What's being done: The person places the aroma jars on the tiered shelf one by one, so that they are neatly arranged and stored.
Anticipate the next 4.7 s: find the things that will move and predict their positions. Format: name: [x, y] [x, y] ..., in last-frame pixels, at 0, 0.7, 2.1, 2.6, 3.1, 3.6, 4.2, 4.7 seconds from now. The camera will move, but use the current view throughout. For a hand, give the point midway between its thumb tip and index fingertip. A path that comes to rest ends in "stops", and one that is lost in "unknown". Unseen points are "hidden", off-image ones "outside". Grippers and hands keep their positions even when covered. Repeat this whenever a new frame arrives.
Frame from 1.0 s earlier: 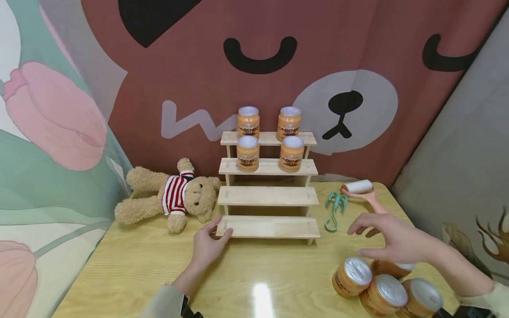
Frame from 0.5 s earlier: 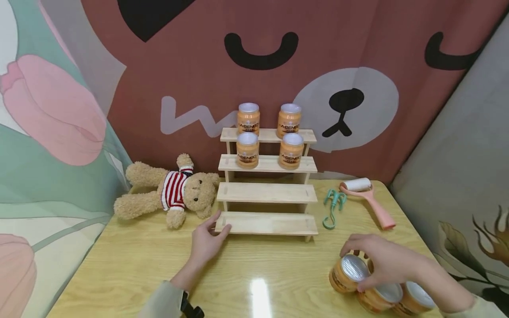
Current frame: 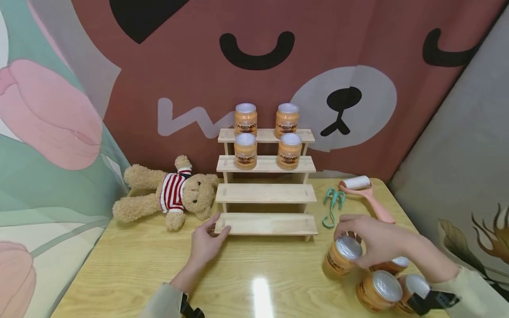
orange aroma jar with foil top: [341, 257] [310, 200] [247, 180] stops
right hand: [344, 252] [314, 196] [246, 177] [242, 181] [243, 175] [244, 176] [249, 175] [293, 163]

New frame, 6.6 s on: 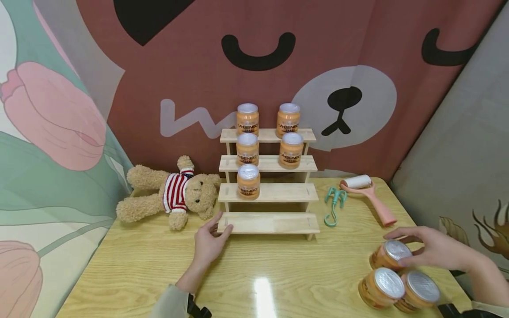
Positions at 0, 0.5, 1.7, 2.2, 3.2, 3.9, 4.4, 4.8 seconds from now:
orange aroma jar with foil top: [390, 256] [390, 255] [331, 196] [308, 184] [292, 181] stops
right hand: [394, 249] [392, 249] [336, 188] [312, 176] [295, 173] [315, 171] [342, 186] [357, 202]

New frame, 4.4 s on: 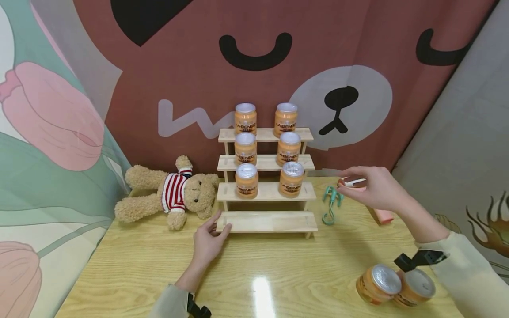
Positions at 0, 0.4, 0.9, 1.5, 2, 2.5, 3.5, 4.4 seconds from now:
orange aroma jar with foil top: [379, 284] [379, 284] [379, 284] [379, 284] [376, 281] [357, 255] [296, 209] [256, 209]
right hand: [340, 184] [354, 201] [361, 234] [372, 268] [375, 281] [356, 250] [296, 203] [254, 203]

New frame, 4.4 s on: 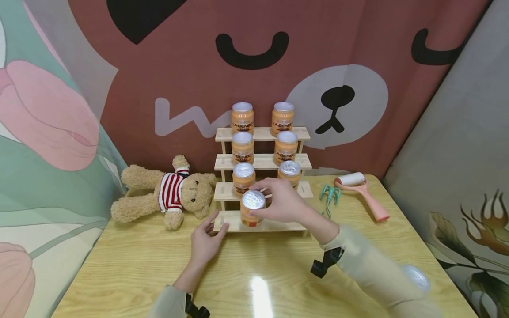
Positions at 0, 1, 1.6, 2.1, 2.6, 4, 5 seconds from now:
orange aroma jar with foil top: [253, 208] [247, 215] stops
right hand: [251, 203] [246, 210] [246, 209] [247, 210] [244, 211] [276, 201] [375, 227]

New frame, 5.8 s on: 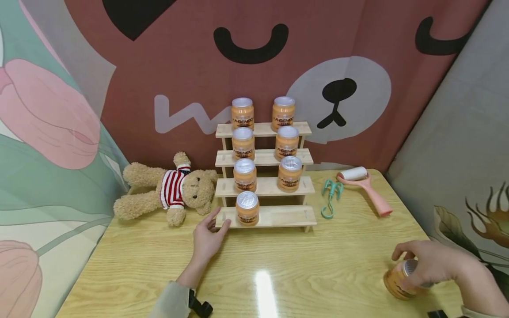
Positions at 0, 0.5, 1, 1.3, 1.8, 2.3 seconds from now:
orange aroma jar with foil top: [405, 280] [392, 262] [366, 224] [352, 208] [327, 200] [303, 204]
right hand: [398, 270] [391, 256] [367, 222] [353, 202] [328, 192] [304, 198]

